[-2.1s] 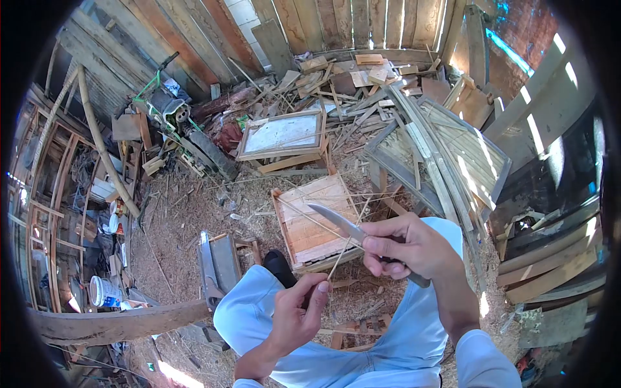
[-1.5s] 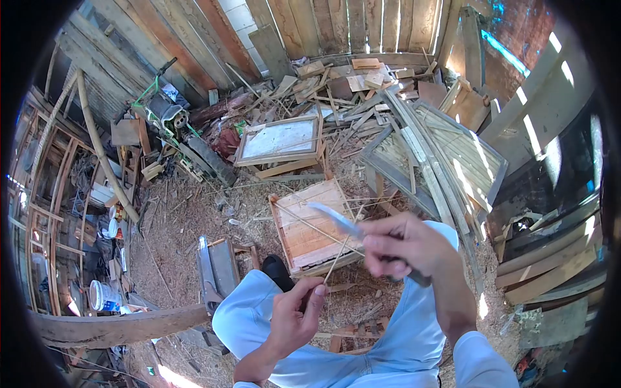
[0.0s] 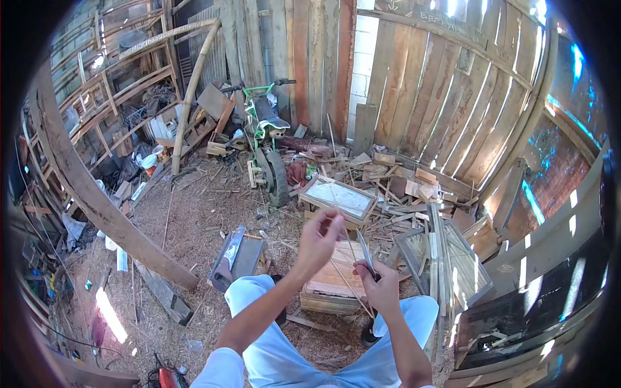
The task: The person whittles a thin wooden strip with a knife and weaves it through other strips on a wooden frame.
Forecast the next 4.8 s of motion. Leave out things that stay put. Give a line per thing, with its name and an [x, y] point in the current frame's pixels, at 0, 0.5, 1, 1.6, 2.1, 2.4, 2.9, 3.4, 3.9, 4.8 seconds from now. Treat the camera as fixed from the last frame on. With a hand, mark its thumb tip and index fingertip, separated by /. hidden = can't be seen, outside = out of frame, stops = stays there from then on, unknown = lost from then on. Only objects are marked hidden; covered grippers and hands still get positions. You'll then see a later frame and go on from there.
knife with dark handle: [371, 267] [383, 259] [398, 249] [359, 310] [360, 310] [358, 308] [366, 299] [393, 276] [399, 267] [367, 286]
long thin wooden strip: [344, 231] [340, 236] [384, 207] [395, 256] [397, 255] [395, 252] [396, 251] [399, 254] [402, 250] [414, 242]
left hand: [340, 216]/[344, 216] [287, 237]/[286, 235] [337, 278]/[338, 277] [345, 312]/[343, 310] [344, 310]/[343, 308] [343, 311]/[340, 309] [343, 312]/[339, 308] [335, 310]/[333, 309] [340, 299]/[338, 297] [347, 288]/[347, 289]
right hand: [360, 264]/[358, 262] [399, 227]/[400, 221] [397, 261]/[397, 235] [361, 311]/[346, 300] [363, 309]/[347, 298] [361, 307]/[345, 300] [369, 300]/[355, 292] [394, 272]/[384, 273] [400, 264]/[391, 254] [376, 281]/[366, 279]

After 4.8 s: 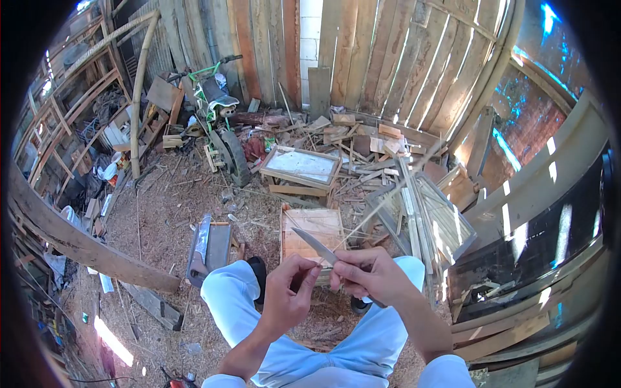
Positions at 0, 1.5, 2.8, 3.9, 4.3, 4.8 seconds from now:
knife with dark handle: [337, 263] [369, 222] [393, 211] [333, 266] [346, 252] [347, 260]
long thin wooden strip: [383, 204] [364, 219] [338, 198] [368, 200] [367, 203] [366, 211]
left hand: [316, 267]/[316, 268] [300, 277]/[297, 277] [291, 260]/[293, 257] [316, 270]/[317, 265] [317, 272]/[320, 268] [318, 273]/[321, 269]
right hand: [346, 256]/[334, 254] [369, 216]/[359, 218] [399, 207]/[395, 190] [337, 265]/[323, 254] [347, 256]/[335, 248] [348, 259]/[334, 251]

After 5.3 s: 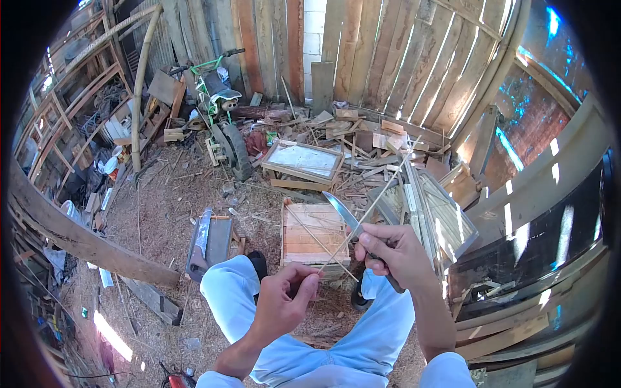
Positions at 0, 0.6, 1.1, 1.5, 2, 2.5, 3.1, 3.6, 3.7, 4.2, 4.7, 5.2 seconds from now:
knife with dark handle: [364, 239] [389, 213] [433, 192] [344, 251] [345, 260] [364, 248] [380, 234] [382, 225] [368, 234] [385, 229] [414, 212] [420, 211]
long thin wooden strip: [374, 204] [374, 209] [343, 204] [369, 188] [383, 204] [385, 206] [383, 210] [380, 207] [383, 201] [372, 215] [365, 220] [363, 222]
left hand: [316, 277]/[320, 275] [305, 273]/[309, 272] [294, 266]/[295, 266] [323, 250]/[323, 245] [323, 265]/[322, 257] [324, 268]/[324, 263] [316, 273]/[317, 265] [318, 254]/[319, 245] [327, 244]/[330, 234] [316, 253]/[321, 243] [302, 255]/[305, 250] [303, 257]/[307, 252]
right hand: [366, 235]/[353, 234] [389, 205]/[379, 200] [433, 175]/[424, 167] [344, 250]/[332, 238] [346, 259]/[328, 251] [366, 246]/[352, 249] [382, 233]/[364, 229] [385, 220]/[369, 215] [370, 229]/[354, 230] [395, 221]/[377, 214] [416, 208]/[401, 195] [424, 202]/[407, 191]

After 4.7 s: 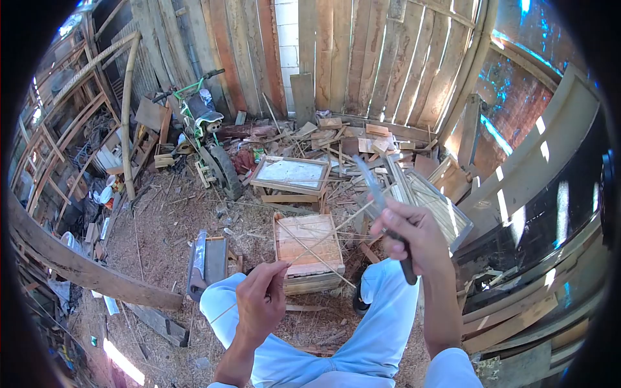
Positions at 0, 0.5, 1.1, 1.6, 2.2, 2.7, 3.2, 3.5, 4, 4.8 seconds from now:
knife with dark handle: [386, 215] [393, 213] [364, 224] [384, 201] [333, 253] [334, 256] [365, 224] [369, 225] [367, 222] [346, 247]
long thin wooden strip: [340, 228] [338, 231] [336, 205] [354, 213] [357, 210] [359, 212] [356, 216] [356, 222] [356, 214] [353, 223]
left hand: [282, 267]/[285, 263] [283, 269]/[286, 264] [295, 255]/[297, 247] [292, 272]/[296, 269] [304, 273]/[306, 271] [301, 278]/[304, 270] [295, 281]/[299, 277] [291, 280]/[295, 280] [294, 268]/[297, 266] [302, 275]/[304, 271]
right hand: [387, 211]/[373, 200] [396, 204]/[379, 195] [365, 222]/[351, 203] [384, 199]/[370, 185] [336, 255]/[322, 251] [335, 258]/[326, 267] [367, 219]/[350, 212] [372, 217]/[358, 217] [366, 218]/[353, 205] [346, 250]/[335, 259]

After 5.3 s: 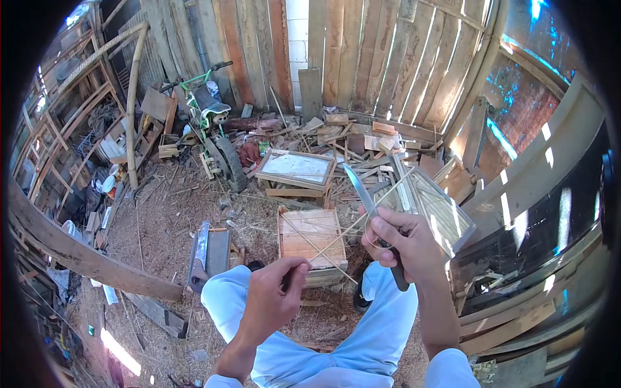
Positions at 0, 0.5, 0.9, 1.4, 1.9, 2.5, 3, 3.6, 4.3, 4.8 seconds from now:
knife with dark handle: [377, 222] [370, 228] [365, 226] [403, 205] [334, 262] [363, 241] [366, 242] [401, 204] [361, 245] [393, 219]
long thin wooden strip: [356, 222] [353, 226] [350, 223] [342, 222] [352, 223] [352, 233] [350, 235] [340, 234] [348, 234] [346, 232]
right hand: [378, 218]/[363, 215] [373, 220]/[360, 232] [365, 225]/[356, 228] [403, 193]/[388, 184] [334, 261]/[319, 253] [367, 240]/[350, 235] [370, 237]/[355, 240] [401, 192]/[387, 182] [371, 236]/[355, 227] [397, 211]/[381, 199]

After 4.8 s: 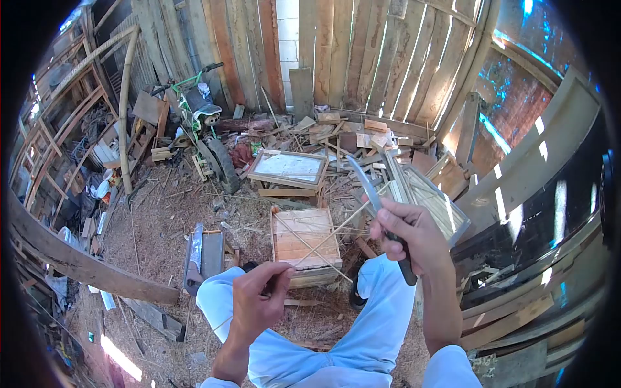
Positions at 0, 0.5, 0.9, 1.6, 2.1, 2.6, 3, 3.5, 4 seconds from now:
knife with dark handle: [383, 216] [381, 218] [381, 226] [363, 230] [343, 250] [337, 266] [363, 235] [368, 229] [399, 203]
long thin wooden strip: [336, 231] [336, 230] [334, 218] [361, 213] [361, 209] [370, 207] [365, 212] [363, 212] [360, 216]
left hand: [292, 273]/[291, 268] [291, 270]/[291, 268] [294, 262]/[292, 259] [300, 270]/[303, 268] [305, 271]/[308, 269] [302, 278]/[304, 274] [297, 281]/[302, 279] [294, 279]/[297, 280] [289, 280]/[293, 282]
right hand: [387, 208]/[371, 197] [384, 215]/[370, 202] [383, 225]/[370, 202] [366, 227]/[350, 226] [345, 250]/[328, 247] [339, 265]/[324, 260] [360, 243]/[344, 233] [370, 227]/[354, 222] [398, 194]/[384, 182]

